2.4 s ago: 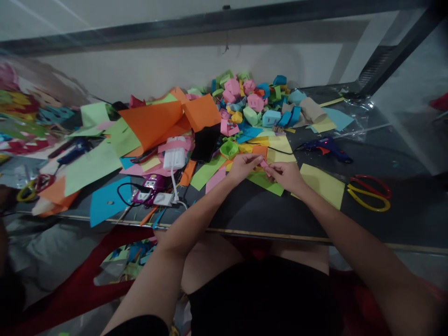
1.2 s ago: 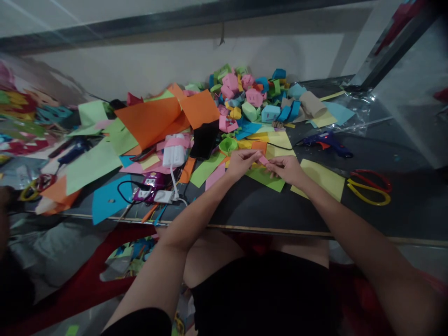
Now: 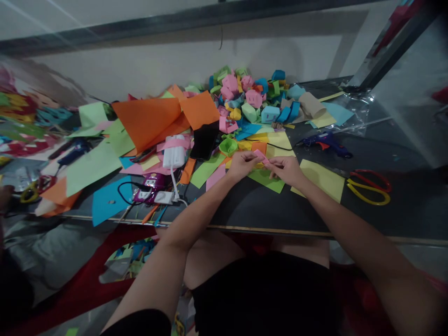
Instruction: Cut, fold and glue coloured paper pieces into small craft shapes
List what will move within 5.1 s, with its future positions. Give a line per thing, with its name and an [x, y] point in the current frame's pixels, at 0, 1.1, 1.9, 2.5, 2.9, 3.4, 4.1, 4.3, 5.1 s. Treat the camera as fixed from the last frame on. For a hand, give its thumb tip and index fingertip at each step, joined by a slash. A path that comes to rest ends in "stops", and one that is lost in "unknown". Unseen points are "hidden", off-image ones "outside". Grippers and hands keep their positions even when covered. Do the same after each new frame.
pink paper strip: [263, 159] [264, 159] [269, 154] [271, 152] [272, 152] [269, 152] [267, 162] [266, 163] [269, 158]
left hand: [267, 157]/[259, 163] [259, 150]/[258, 154] [258, 155]/[259, 151] [259, 156]/[259, 148] [258, 155]/[259, 149] [258, 154]/[258, 145] [260, 159]/[261, 155] [262, 161]/[262, 158] [264, 159]/[264, 157]
right hand: [262, 164]/[261, 165] [263, 164]/[262, 166] [284, 146]/[269, 158] [274, 151]/[272, 158] [279, 150]/[274, 152] [276, 150]/[275, 154] [279, 159]/[269, 155] [280, 159]/[268, 159] [271, 159]/[270, 159]

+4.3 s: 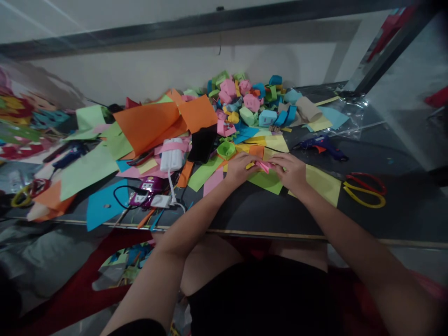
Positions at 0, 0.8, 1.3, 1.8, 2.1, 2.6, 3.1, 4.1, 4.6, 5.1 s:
pink paper strip: [264, 166] [267, 161] [256, 157] [256, 157] [271, 167] [262, 164] [262, 165] [260, 164] [258, 161] [266, 164]
left hand: [260, 164]/[260, 161] [262, 162]/[262, 161] [261, 155]/[256, 165] [263, 159]/[258, 162] [260, 162]/[266, 161] [262, 159]/[259, 163] [260, 158]/[258, 165] [262, 159]/[257, 171] [258, 156]/[258, 166] [263, 165]/[262, 163]
right hand: [277, 162]/[266, 163] [269, 162]/[268, 162] [262, 162]/[261, 160] [262, 162]/[260, 165] [265, 160]/[260, 162] [263, 161]/[260, 168] [261, 163]/[261, 174] [262, 164]/[262, 173] [263, 162]/[264, 171] [266, 162]/[263, 166]

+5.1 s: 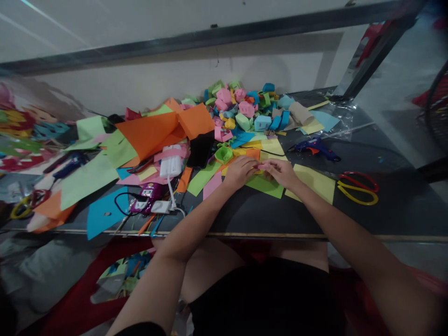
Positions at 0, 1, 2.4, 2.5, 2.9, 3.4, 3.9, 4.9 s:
left hand: [259, 168]/[259, 166] [258, 162]/[254, 162] [255, 166]/[260, 160] [254, 163]/[255, 156] [263, 171]/[262, 167] [260, 168]/[263, 165] [258, 166]/[261, 163] [260, 165]/[257, 163]
right hand: [261, 165]/[259, 169] [258, 167]/[260, 167] [258, 176]/[256, 172] [258, 176]/[256, 173] [260, 169]/[256, 164] [262, 163]/[262, 163] [261, 164]/[256, 160] [261, 164]/[260, 165]

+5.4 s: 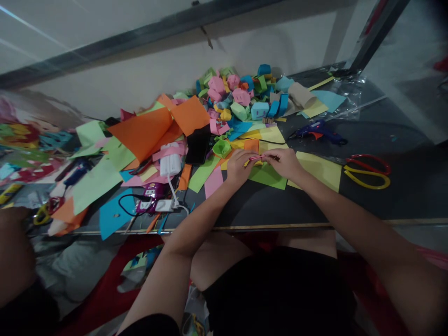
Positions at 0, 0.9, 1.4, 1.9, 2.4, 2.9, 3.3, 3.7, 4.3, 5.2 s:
left hand: [259, 157]/[258, 157] [259, 156]/[257, 157] [258, 159]/[257, 160] [261, 161]/[257, 149] [258, 155]/[258, 156] [260, 158]/[265, 151] [256, 155]/[258, 151] [257, 160]/[260, 156] [260, 161]/[266, 144] [260, 159]/[264, 151]
right hand: [260, 157]/[258, 160] [261, 159]/[259, 158] [262, 160]/[259, 161] [266, 157]/[261, 160] [261, 157]/[256, 156] [263, 154]/[259, 152] [260, 156]/[256, 156] [262, 161]/[257, 163] [262, 154]/[258, 150] [261, 150]/[256, 150]

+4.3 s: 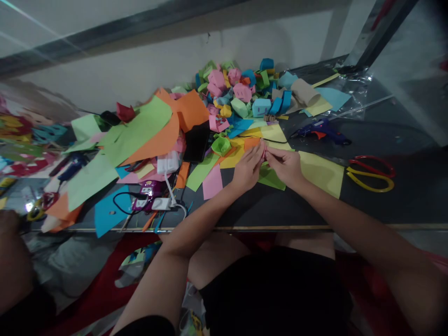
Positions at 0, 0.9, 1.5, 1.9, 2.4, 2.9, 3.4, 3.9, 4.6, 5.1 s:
pink paper strip: [265, 150] [265, 151] [264, 152] [262, 150] [263, 152] [264, 151] [258, 156] [257, 167] [259, 164] [259, 161]
left hand: [261, 160]/[268, 143] [260, 158]/[265, 150] [262, 162]/[266, 151] [259, 154]/[260, 152] [259, 154]/[260, 153] [260, 156]/[264, 153] [261, 155]/[256, 149] [261, 168]/[259, 165] [263, 163]/[260, 162] [263, 158]/[262, 156]
right hand: [263, 153]/[259, 148] [262, 149]/[257, 149] [263, 152]/[257, 151] [261, 153]/[257, 148] [262, 154]/[257, 149] [263, 153]/[260, 147] [259, 159]/[256, 155] [258, 170]/[255, 170] [259, 165]/[258, 166] [258, 161]/[259, 161]

